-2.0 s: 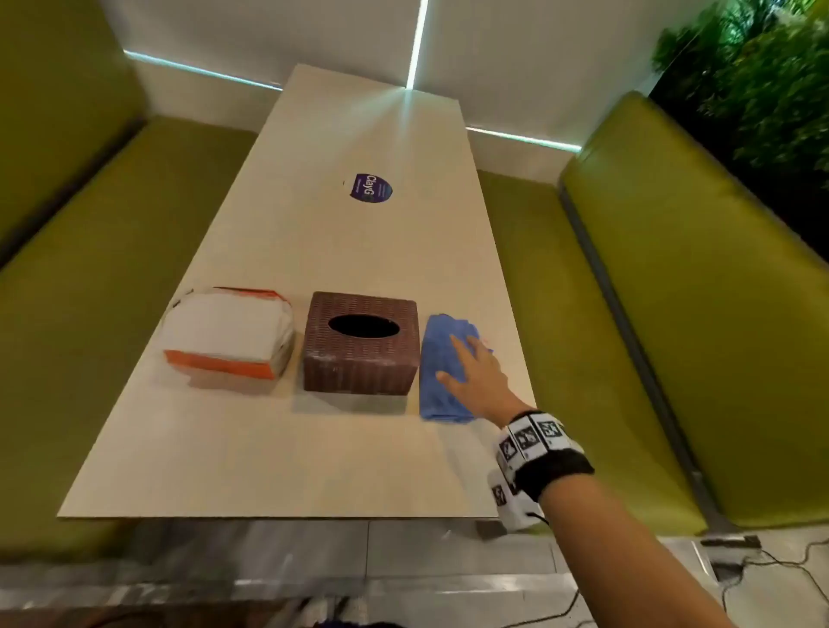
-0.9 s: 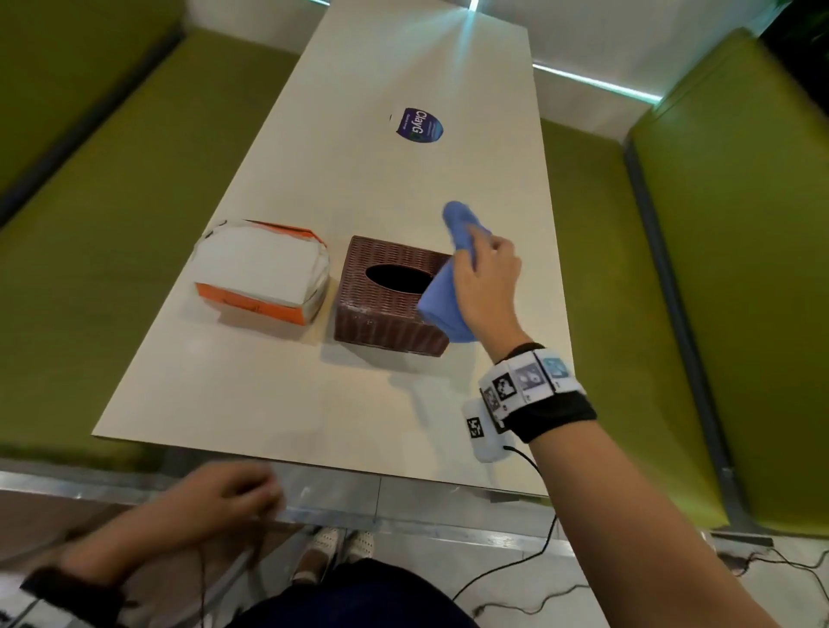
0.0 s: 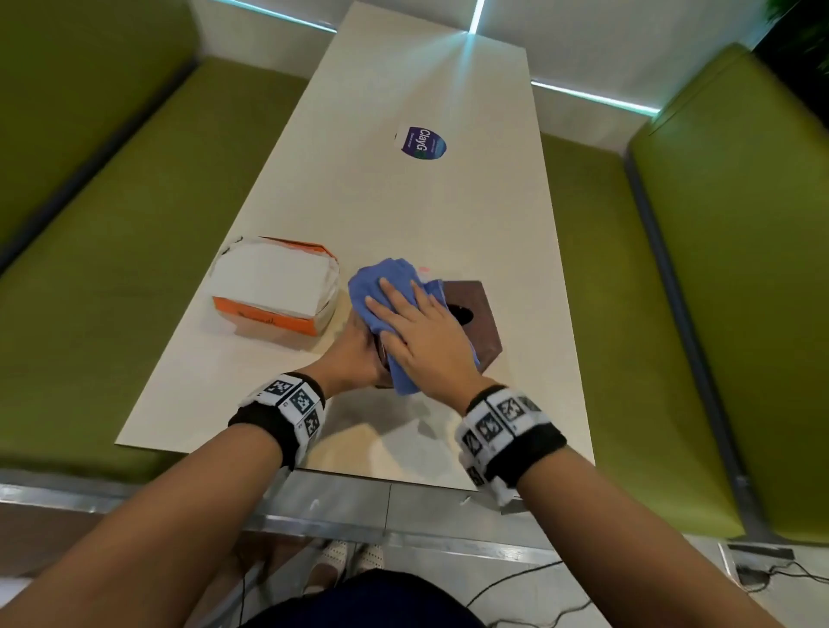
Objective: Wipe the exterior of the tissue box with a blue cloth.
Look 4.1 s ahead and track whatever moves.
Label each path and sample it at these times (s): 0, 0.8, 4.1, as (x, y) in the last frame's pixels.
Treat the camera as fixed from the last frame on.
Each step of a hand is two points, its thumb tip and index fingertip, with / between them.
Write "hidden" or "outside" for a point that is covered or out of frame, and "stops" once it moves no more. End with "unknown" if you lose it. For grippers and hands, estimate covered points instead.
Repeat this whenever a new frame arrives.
brown woven tissue box: (440, 331) (430, 319) (448, 308)
blue cloth: (392, 311) (473, 289) (405, 292)
left hand: (408, 364)/(391, 307) (419, 367)/(375, 290) (413, 319)/(375, 299)
right hand: (382, 327)/(369, 293) (452, 305)/(473, 267) (391, 311)/(394, 286)

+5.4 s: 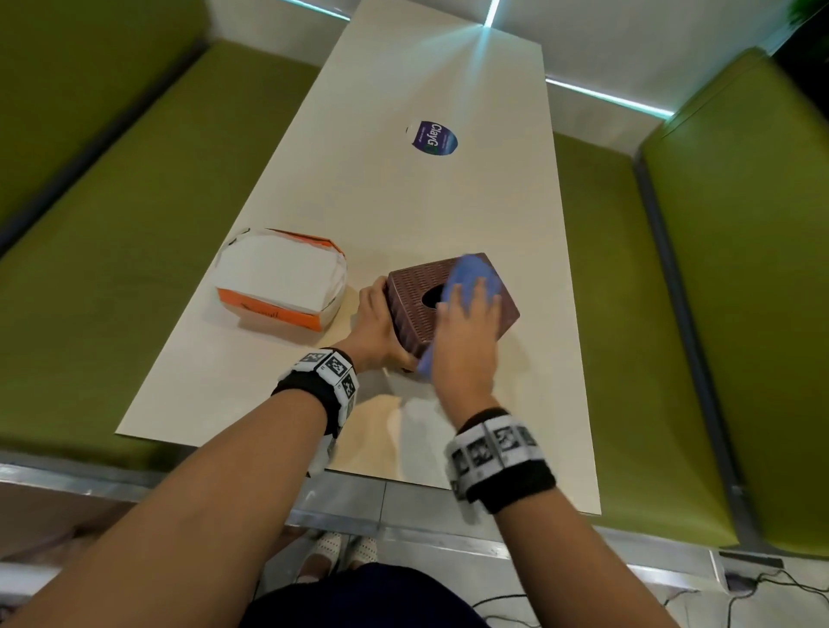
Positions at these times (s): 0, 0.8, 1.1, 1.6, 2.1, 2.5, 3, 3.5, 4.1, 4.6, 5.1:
brown woven tissue box: (444, 307) (444, 302) (448, 295) (451, 317) (449, 313) (446, 314) (450, 311) (436, 315) (436, 313) (467, 298) (443, 306)
blue cloth: (464, 298) (525, 333) (522, 331) (426, 289) (412, 287) (441, 277) (393, 289) (495, 274) (513, 315) (484, 386) (518, 325)
left hand: (426, 354)/(381, 282) (432, 334)/(384, 274) (424, 348)/(396, 257) (416, 353)/(404, 282) (412, 356)/(397, 298) (412, 359)/(397, 287) (403, 347)/(390, 305) (412, 361)/(397, 291) (415, 362)/(398, 292) (428, 350)/(431, 309) (431, 332)/(415, 255)
right hand: (429, 324)/(450, 285) (535, 290)/(512, 300) (517, 276)/(505, 293) (391, 285)/(391, 261) (396, 307)/(392, 282) (420, 291)/(419, 266) (382, 313)/(380, 293) (487, 277)/(492, 268) (517, 291)/(495, 289) (469, 339)/(467, 392) (480, 336)/(509, 264)

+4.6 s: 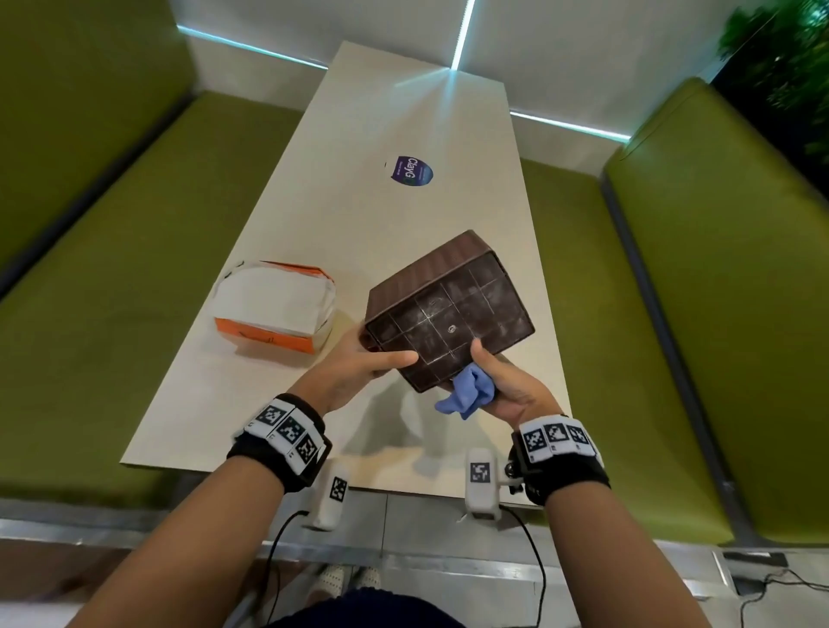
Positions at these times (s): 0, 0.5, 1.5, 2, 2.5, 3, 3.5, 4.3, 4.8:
brown woven tissue box: (447, 311) (426, 320) (419, 321) (415, 321) (415, 321) (420, 320) (430, 305) (429, 314) (418, 329)
blue cloth: (468, 390) (495, 333) (458, 271) (453, 271) (463, 277) (465, 313) (482, 382) (513, 297) (413, 284)
left hand: (415, 362)/(415, 324) (416, 344)/(398, 276) (420, 353)/(392, 284) (420, 353)/(387, 285) (420, 356)/(390, 286) (420, 357)/(389, 286) (412, 334)/(398, 285) (405, 356)/(378, 289) (406, 370)/(372, 305)
right hand: (451, 347)/(452, 397) (462, 345)/(484, 279) (459, 285)/(460, 254) (445, 301)/(454, 260) (438, 316)/(454, 268) (478, 268)/(461, 282) (477, 330)/(456, 384) (480, 300)/(505, 257) (432, 320)/(424, 274)

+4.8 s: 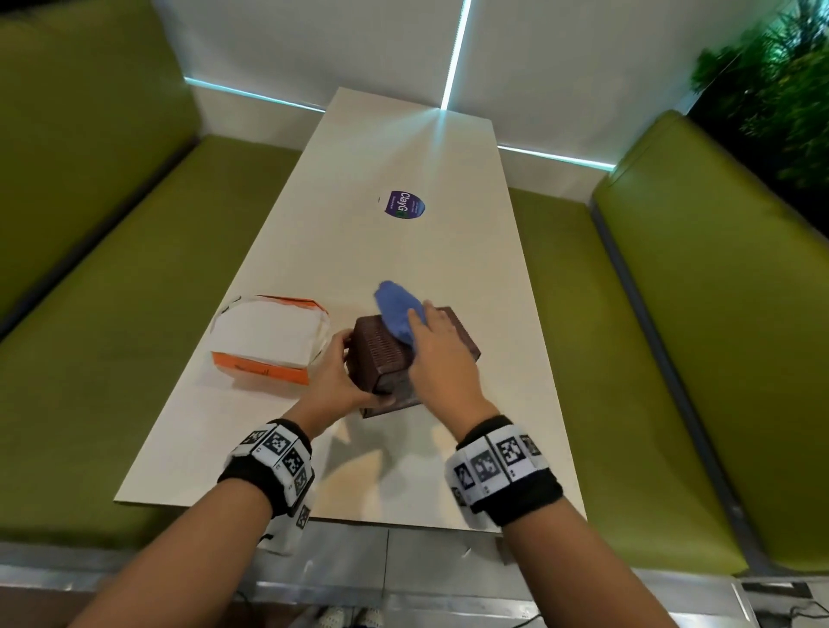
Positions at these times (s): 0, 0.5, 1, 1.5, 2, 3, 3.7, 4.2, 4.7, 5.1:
brown woven tissue box: (409, 359) (424, 363) (421, 360) (418, 360) (412, 363) (423, 359) (428, 357) (420, 360) (408, 357) (431, 356)
blue cloth: (403, 315) (368, 342) (362, 342) (377, 340) (501, 364) (510, 332) (394, 318) (412, 320) (507, 369) (475, 450)
left hand: (397, 399)/(364, 336) (391, 406)/(372, 356) (389, 387)/(371, 361) (396, 395)/(364, 351) (393, 413)/(361, 347) (421, 382)/(392, 308) (420, 382)/(403, 331) (425, 387)/(393, 327) (404, 388)/(366, 321) (409, 395)/(395, 331)
right hand: (422, 349)/(414, 305) (376, 366)/(377, 347) (369, 380)/(366, 348) (378, 363)/(379, 333) (509, 338)/(490, 332) (494, 309)/(518, 276) (397, 340)/(390, 317) (415, 327)/(413, 303) (509, 337)/(489, 339) (452, 412)/(443, 412)

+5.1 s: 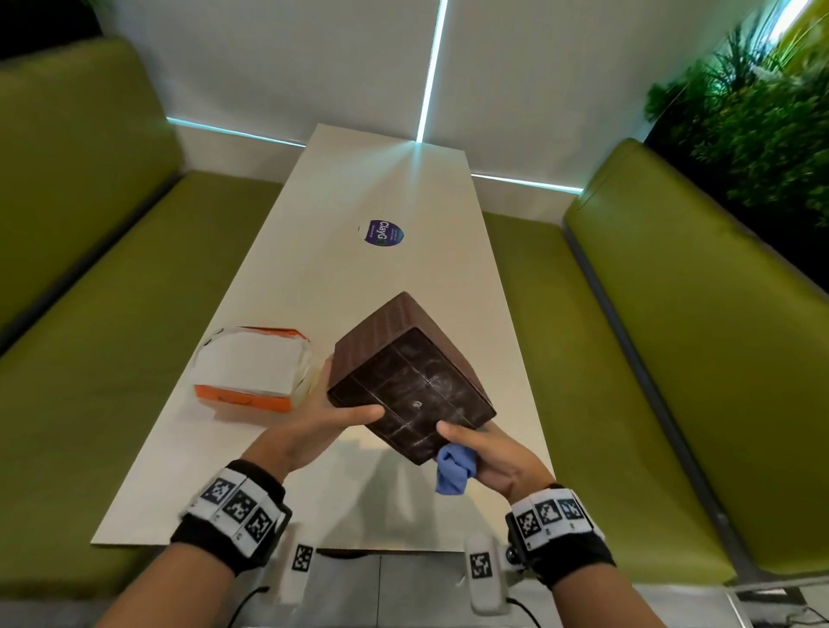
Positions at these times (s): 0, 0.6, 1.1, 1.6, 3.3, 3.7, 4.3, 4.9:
brown woven tissue box: (409, 378) (401, 392) (391, 394) (394, 402) (411, 392) (403, 395) (402, 398) (394, 400)
blue cloth: (455, 467) (465, 351) (442, 383) (425, 376) hidden (462, 435) (463, 427) (429, 369)
left hand: (388, 417)/(375, 356) (390, 416)/(364, 349) (391, 425)/(352, 355) (394, 439)/(360, 366) (387, 466)/(372, 363) (378, 454)/(337, 353) (383, 444)/(350, 349) (381, 446)/(352, 358)
right hand: (430, 432)/(423, 432) (456, 341)/(465, 295) (441, 372)/(440, 349) (422, 354)/(418, 340) unknown

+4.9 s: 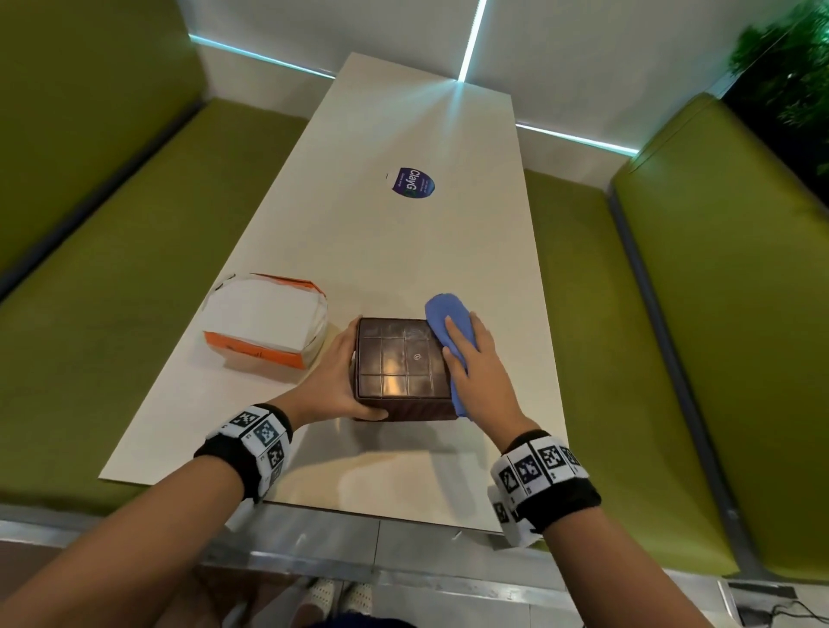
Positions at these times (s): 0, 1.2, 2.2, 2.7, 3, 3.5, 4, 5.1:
brown woven tissue box: (409, 368) (416, 356) (414, 353) (412, 352) (424, 350) (416, 352) (423, 357) (419, 350)
blue cloth: (451, 339) (403, 324) (460, 332) (449, 327) (382, 340) (451, 346) (406, 330) (502, 391)
left hand: (392, 415)/(369, 318) (395, 400)/(369, 320) (385, 401)/(362, 315) (388, 401)/(360, 314) (385, 358)/(362, 338) (391, 410)/(357, 317) (394, 406)/(365, 319) (376, 397)/(371, 306)
right hand: (448, 348)/(447, 315) (392, 327)/(392, 302) (451, 348)/(461, 320) (441, 329)/(453, 294) (358, 351)/(361, 331) (462, 320)/(470, 315) (392, 339)/(403, 310) (458, 336)/(493, 289)

